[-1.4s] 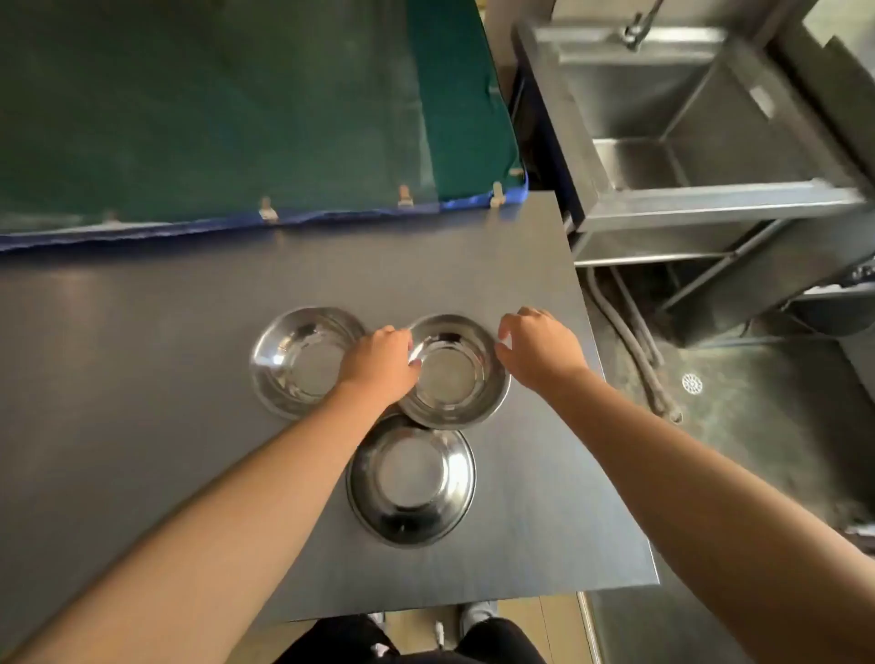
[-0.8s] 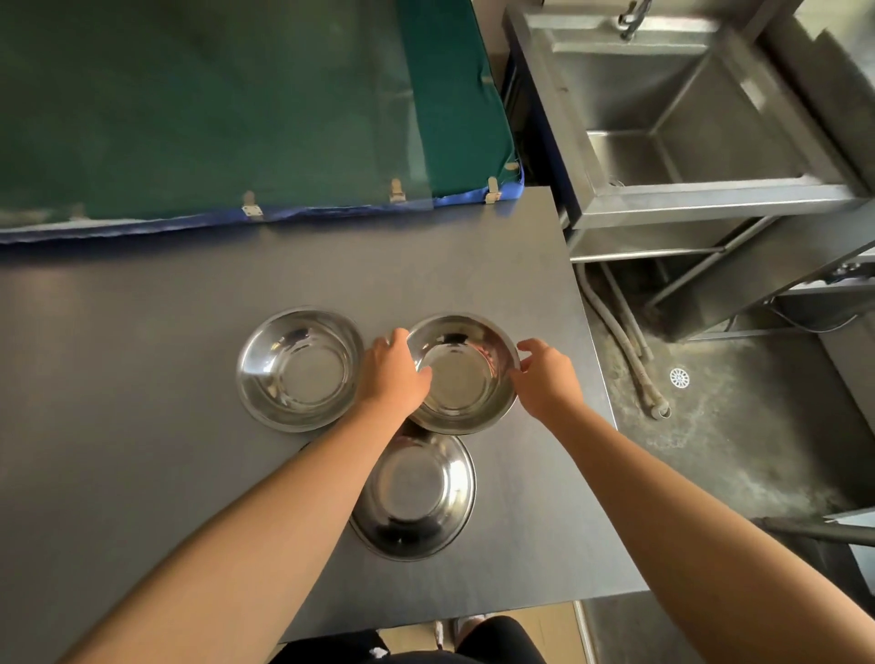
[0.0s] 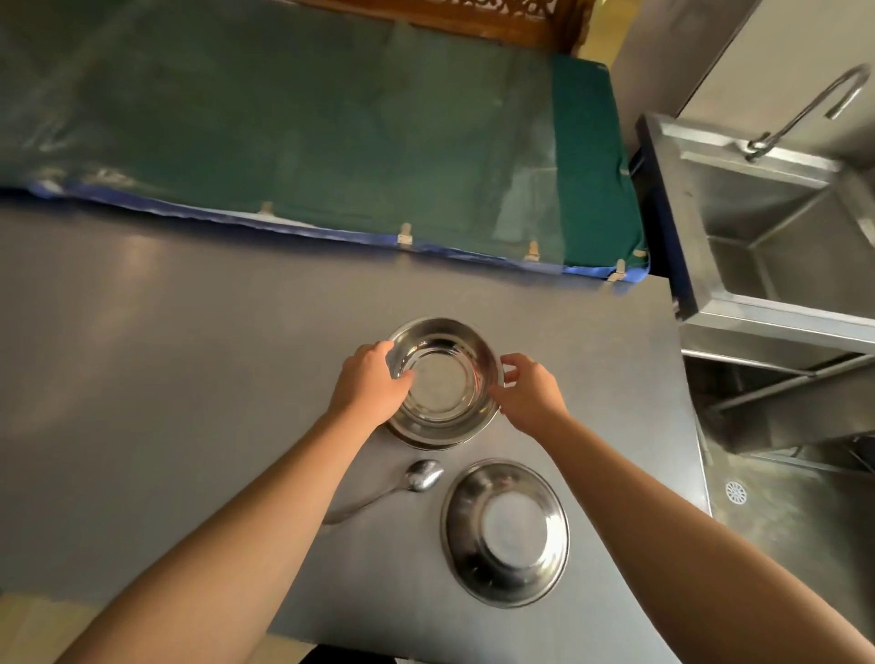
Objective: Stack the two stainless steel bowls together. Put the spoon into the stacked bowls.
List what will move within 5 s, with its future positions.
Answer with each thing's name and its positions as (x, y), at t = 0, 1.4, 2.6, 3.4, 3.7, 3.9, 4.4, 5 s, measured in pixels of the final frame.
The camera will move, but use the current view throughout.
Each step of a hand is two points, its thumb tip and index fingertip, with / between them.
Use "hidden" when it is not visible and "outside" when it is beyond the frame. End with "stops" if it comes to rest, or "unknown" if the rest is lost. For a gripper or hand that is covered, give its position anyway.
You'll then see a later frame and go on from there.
stainless steel bowl: (440, 379) (459, 440) (459, 440) (459, 440) (459, 440) hidden hidden hidden
stainless steel bowl: (506, 533) (506, 533) (558, 502) (575, 435) (506, 405) (455, 389) (421, 388) (428, 396)
left hand: (410, 370)/(391, 344) (470, 491)/(438, 462) (500, 457)/(506, 478) (505, 431)/(506, 392) (435, 393)/(442, 369) (386, 384)/(393, 359) (356, 389)/(362, 367) (368, 392)/(370, 373)
right hand: (491, 378)/(500, 361) (529, 484)/(544, 453) (601, 459)/(599, 470) (642, 441)/(635, 422) (573, 409)/(565, 398) (528, 395)/(510, 388) (486, 381)/(474, 371) (487, 388)/(486, 380)

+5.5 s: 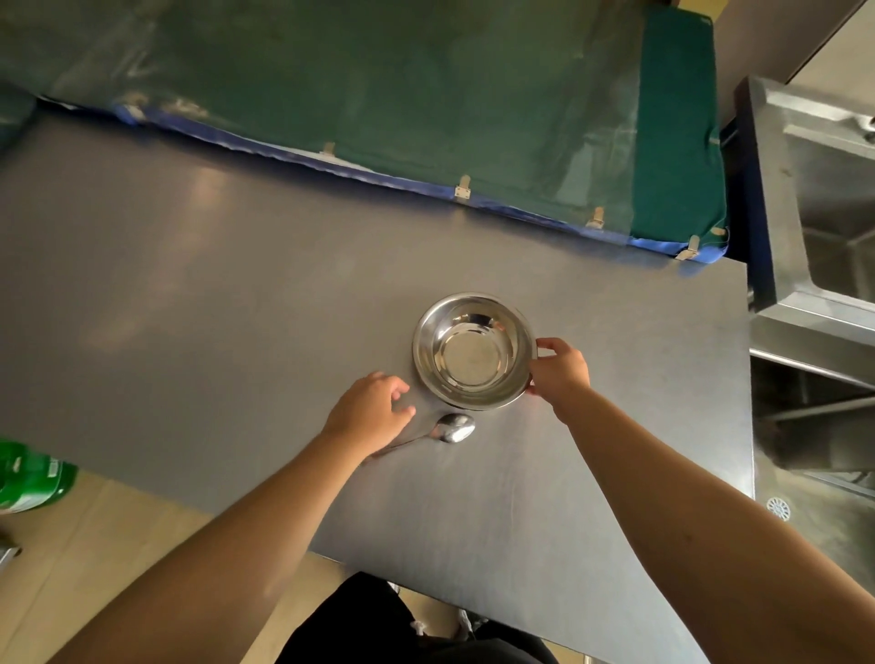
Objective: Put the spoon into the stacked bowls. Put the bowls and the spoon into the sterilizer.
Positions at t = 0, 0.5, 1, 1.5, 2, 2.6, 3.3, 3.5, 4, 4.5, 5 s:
stainless steel bowl: (473, 352) (490, 377) (504, 392) (501, 395) (506, 395) (502, 394) (517, 405) (570, 426) outside hidden hidden
metal spoon: (417, 438) (419, 443) (374, 411) (455, 385) (479, 393) (478, 387) (490, 397) (540, 416) outside hidden hidden
left hand: (410, 405)/(406, 389) (405, 446)/(405, 444) (347, 423)/(351, 424) (435, 390)/(445, 384) (459, 382)/(474, 387) (466, 350)/(467, 333) (472, 354)/(484, 345) (521, 372)/(533, 361) outside unknown
right hand: (527, 372)/(531, 348) (541, 404)/(549, 376) (554, 427)/(564, 395) (549, 434)/(560, 407) (552, 429)/(563, 408) (549, 429)/(563, 420) (556, 468)/(571, 444) (620, 494)/(634, 467) outside unknown

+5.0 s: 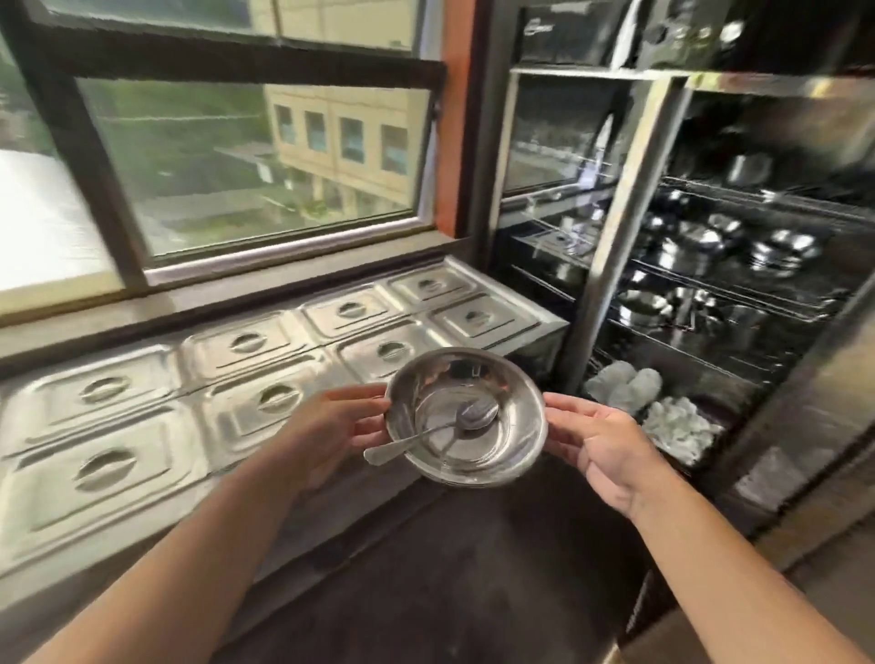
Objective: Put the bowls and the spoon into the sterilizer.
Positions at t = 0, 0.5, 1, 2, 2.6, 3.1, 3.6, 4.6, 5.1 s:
stainless steel bowl: (465, 416) (616, 317) (722, 263) (795, 263) (813, 282) stops
metal spoon: (431, 431) (586, 322) (695, 268) (774, 266) (798, 283) (806, 287) (800, 278) (778, 282) (791, 261)
left hand: (390, 408)/(399, 394) (558, 304)/(566, 297) (668, 253)/(672, 250) (765, 245)/(769, 253) (787, 263)/(788, 271) (792, 268)/(793, 277) (785, 258)/(778, 268) (720, 304)/(734, 281) (720, 301)/(732, 282)
right hand: (542, 410)/(533, 400) (682, 329)/(681, 322) (782, 273)/(778, 266) (837, 265)/(830, 278) (847, 280)/(861, 299) (848, 291)/(862, 307) (838, 289)/(865, 291) (785, 288)/(781, 292) (798, 263)/(791, 265)

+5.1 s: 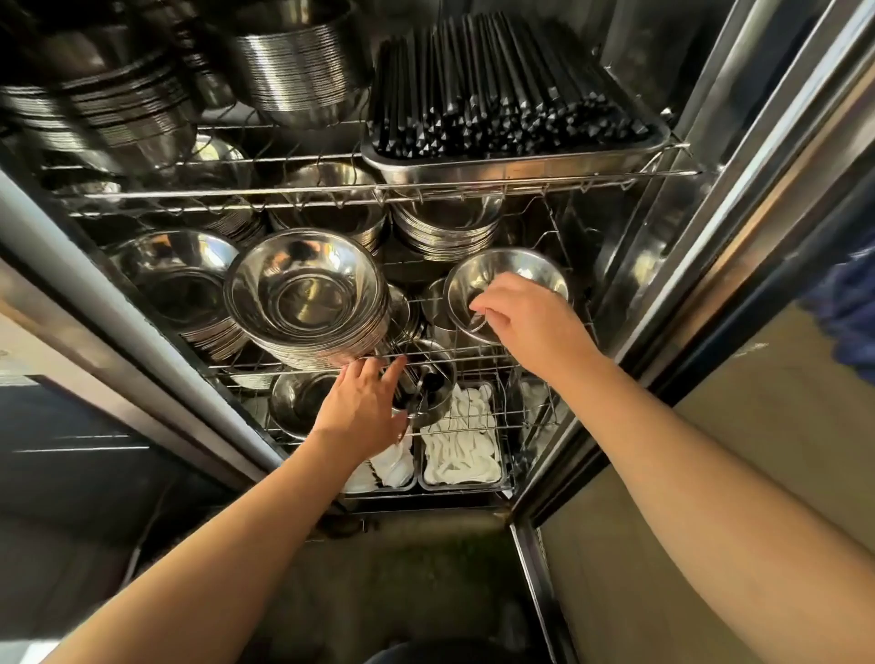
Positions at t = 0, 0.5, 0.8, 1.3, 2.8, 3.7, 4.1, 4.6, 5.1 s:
stainless steel bowl: (507, 292) (507, 292) (507, 292) (507, 292) (507, 292) (496, 298) (473, 305) (458, 309) (460, 310)
metal spoon: (477, 319) (474, 420) (459, 420) (438, 412) hidden hidden hidden hidden hidden
left hand: (408, 406)/(398, 347) (403, 402)/(403, 349) (406, 402)/(407, 346) (408, 407)/(401, 349) (485, 362)/(466, 311) (496, 353)/(460, 292) (471, 360)/(435, 300) (455, 357)/(429, 311) (440, 334)/(430, 331)
right hand: (486, 307)/(474, 308) (479, 422)/(464, 410) (479, 430)/(456, 410) (459, 413)/(437, 403) (515, 345)/(535, 294) (508, 358)/(541, 295) (484, 365)/(512, 300) (465, 368)/(497, 298) (517, 286)/(517, 289)

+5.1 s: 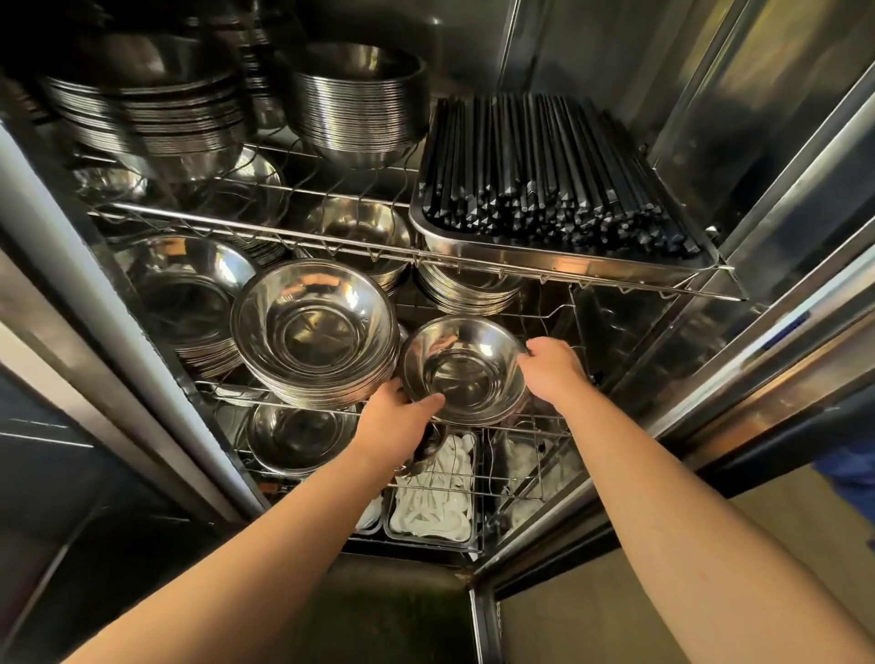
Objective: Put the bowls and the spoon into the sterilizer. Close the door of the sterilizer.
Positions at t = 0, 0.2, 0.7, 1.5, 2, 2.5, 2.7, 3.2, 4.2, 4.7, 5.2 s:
glass sterilizer door with handle: (779, 513) (779, 513) (779, 513) (779, 513) (779, 513) (779, 513) (779, 513) outside (499, 488) (491, 366) (486, 325)
left hand: (442, 396)/(431, 389) (431, 393)/(424, 385) (424, 396)/(403, 380) (402, 461)/(389, 391) (415, 506)/(407, 441) unknown
right hand: (524, 355)/(522, 357) (529, 361)/(514, 371) (528, 369)/(515, 370) (517, 405)/(526, 390) (572, 546)/(588, 515) unknown

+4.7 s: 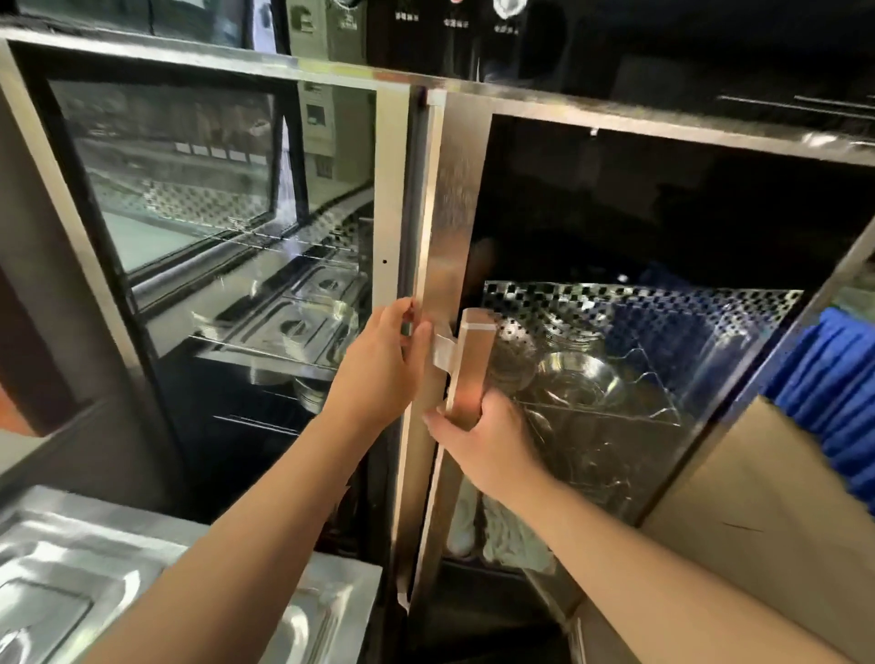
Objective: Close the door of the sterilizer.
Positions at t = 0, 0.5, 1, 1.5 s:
glass sterilizer door with handle: (602, 363) (589, 347) (582, 342) (575, 333)
left hand: (426, 326)/(419, 310) (390, 317)/(366, 273) (388, 317)/(363, 280) (385, 320)/(361, 279)
right hand: (425, 417)/(448, 418) (400, 345)/(406, 342) (404, 315)/(408, 312) (405, 313)/(409, 302)

